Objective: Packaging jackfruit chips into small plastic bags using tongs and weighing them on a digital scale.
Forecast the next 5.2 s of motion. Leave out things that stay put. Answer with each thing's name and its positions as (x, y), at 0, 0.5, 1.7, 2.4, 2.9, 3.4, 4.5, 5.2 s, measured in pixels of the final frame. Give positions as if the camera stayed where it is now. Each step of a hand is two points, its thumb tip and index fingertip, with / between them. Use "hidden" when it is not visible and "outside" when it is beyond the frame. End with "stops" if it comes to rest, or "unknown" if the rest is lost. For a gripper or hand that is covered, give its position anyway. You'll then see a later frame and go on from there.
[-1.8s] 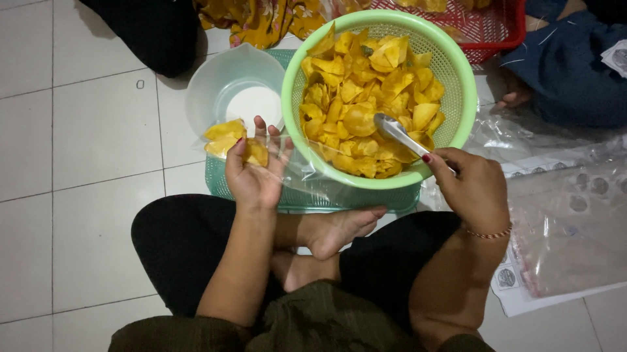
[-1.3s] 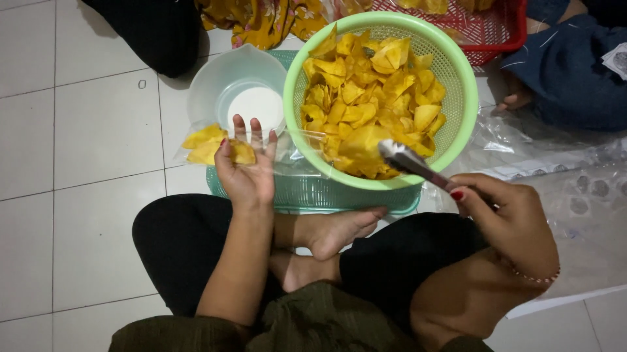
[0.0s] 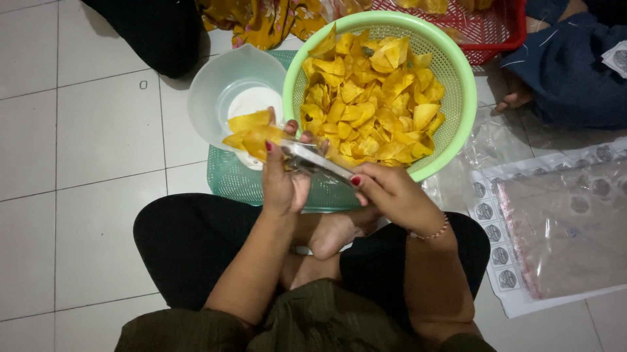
metal tongs: (323, 164) (324, 164) (405, 129) (375, 164) (360, 173) (358, 160) (425, 136) (462, 121)
small plastic bag with chips: (274, 147) (278, 148) (322, 149) (308, 152) (297, 162) (303, 166) (292, 162) (294, 162)
left hand: (261, 141)/(273, 112) (274, 139)/(281, 111) (310, 142)/(324, 128) (291, 137)/(308, 143) (266, 130)/(279, 118) (270, 130)/(289, 117) (253, 130)/(271, 120) (260, 133)/(275, 116)
right hand: (359, 180)/(345, 185) (358, 182)/(344, 179) (387, 167)/(410, 189) (371, 199)/(386, 199) (376, 209)/(369, 194) (376, 195)/(377, 190) (416, 180)/(421, 170) (457, 147)/(482, 127)

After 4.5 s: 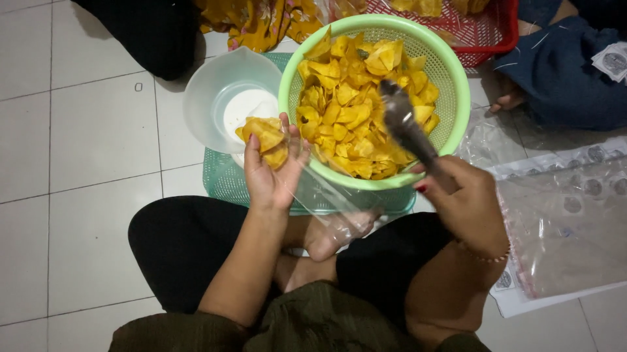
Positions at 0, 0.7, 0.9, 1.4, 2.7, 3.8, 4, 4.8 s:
metal tongs: (419, 140) (455, 125) (449, 131) (448, 122) (440, 164) (369, 177) (370, 179) (364, 178)
small plastic bag with chips: (289, 166) (290, 166) (291, 166) (290, 166) (257, 143) (303, 159) (304, 159) (296, 155)
yellow jackfruit chip: hidden hidden hidden (412, 86) (385, 129) (313, 160) (314, 161) (306, 160)
left hand: (251, 135)/(268, 124) (258, 138)/(271, 120) (258, 139)/(273, 122) (258, 137)/(270, 129) (217, 141)/(229, 119) (271, 148)/(283, 123) (274, 148)/(290, 125) (291, 149)/(268, 125)
right hand: (411, 183)/(415, 173) (451, 151)/(475, 130) (441, 150)/(470, 130) (447, 136)/(459, 128) (462, 196)/(459, 170) (391, 198)/(384, 185) (390, 196)/(381, 182) (387, 198)/(377, 182)

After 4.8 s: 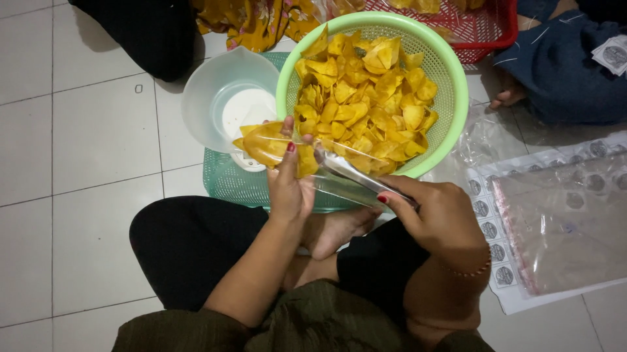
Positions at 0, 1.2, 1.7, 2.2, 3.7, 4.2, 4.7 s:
metal tongs: (362, 177) (441, 154) (438, 153) (434, 149) (580, 136) (517, 133) (527, 126)
small plastic bag with chips: (294, 154) (250, 128) (247, 118) (250, 114) hidden hidden hidden
yellow jackfruit chip: (304, 159) (247, 126) (246, 121) (250, 125) hidden hidden hidden
left hand: (289, 148)/(267, 125) (239, 112)/(246, 110) (237, 110)/(233, 99) (199, 148)/(198, 128) unknown
right hand: (386, 197)/(375, 181) (473, 171)/(445, 162) (469, 171)/(441, 165) (464, 166)/(439, 159) (598, 163)/(561, 125) (549, 147)/(499, 124) (562, 143)/(506, 118)

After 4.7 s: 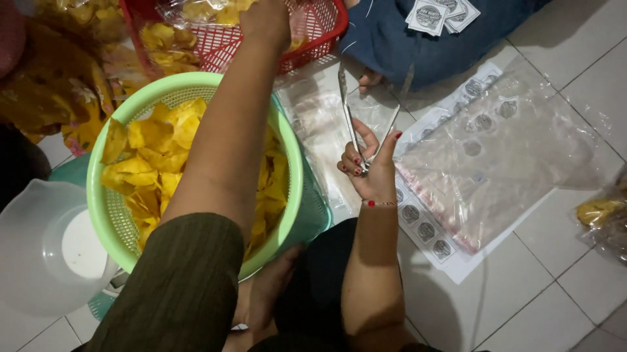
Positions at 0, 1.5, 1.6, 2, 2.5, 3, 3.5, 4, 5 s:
metal tongs: (370, 124) (342, 135) (344, 135) (340, 147) (346, 134) (381, 107) (351, 111) (327, 161) (493, 157)
empty clear plastic bag: hidden hidden hidden hidden (355, 103) (338, 125) (348, 128) (342, 138) (392, 130)
right hand: (403, 133)/(352, 120) (335, 156)/(346, 148) (343, 159)/(354, 150) (339, 162)/(349, 158) (348, 149)/(356, 149) (347, 137)/(347, 139) (342, 143)/(343, 147) (311, 178)/(309, 175) (457, 147)/(462, 140)

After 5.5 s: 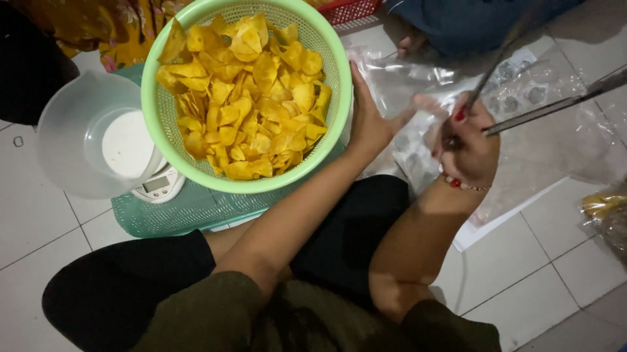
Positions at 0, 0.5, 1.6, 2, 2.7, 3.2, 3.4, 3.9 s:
metal tongs: (524, 90) (571, 147) (208, 94) (273, 111) (243, 175) (248, 176) (242, 185) (249, 183)
empty clear plastic bag: (416, 88) (475, 79) (194, 152) (227, 165) (229, 178) (235, 189) stops
left hand: (401, 116)/(352, 67) (365, 116)/(354, 106) (114, 178)/(139, 162) (164, 187)/(167, 188) (216, 192)/(215, 188) (218, 200)/(212, 199) (225, 210)/(219, 207) (224, 208)/(220, 207)
right hand: (456, 118)/(457, 114) (507, 136)/(509, 140) (200, 167)/(194, 105) (303, 130)/(259, 114) (260, 181)/(251, 184) (237, 194)/(236, 172) (240, 196)/(237, 181) (243, 197)/(235, 176)

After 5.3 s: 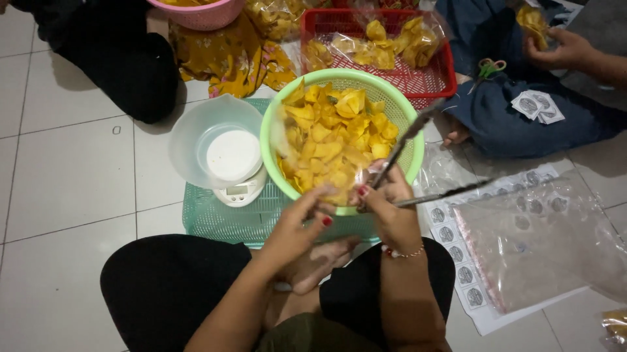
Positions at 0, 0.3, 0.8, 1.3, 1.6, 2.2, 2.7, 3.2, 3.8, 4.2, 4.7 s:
metal tongs: (411, 171) (387, 174) (367, 168) (337, 214) (340, 205) (333, 197) (316, 224) (306, 229) (344, 169) (336, 182) (359, 177)
empty clear plastic bag: (318, 166) (323, 176) (320, 177) (307, 177) (308, 172) (322, 159) (304, 187) (298, 189) (280, 180) (258, 168) (237, 169)
left hand: (331, 220)/(329, 190) (314, 200)/(296, 163) (321, 206)/(316, 189) (309, 197)/(304, 165) (330, 217)/(310, 168) (322, 197)/(319, 171) (289, 190)/(294, 150) (297, 182)/(292, 150) (276, 173)/(262, 142) (296, 187)/(263, 148) (293, 188)/(254, 151)
right hand: (363, 186)/(370, 168) (338, 197)/(344, 175) (331, 194)/(351, 169) (331, 192)/(331, 185) (334, 187)/(335, 182) (343, 177)/(340, 171) (318, 197)/(310, 196) (315, 201)/(308, 199) (326, 198)/(334, 185) (318, 197)/(338, 182) (328, 207)/(319, 188)

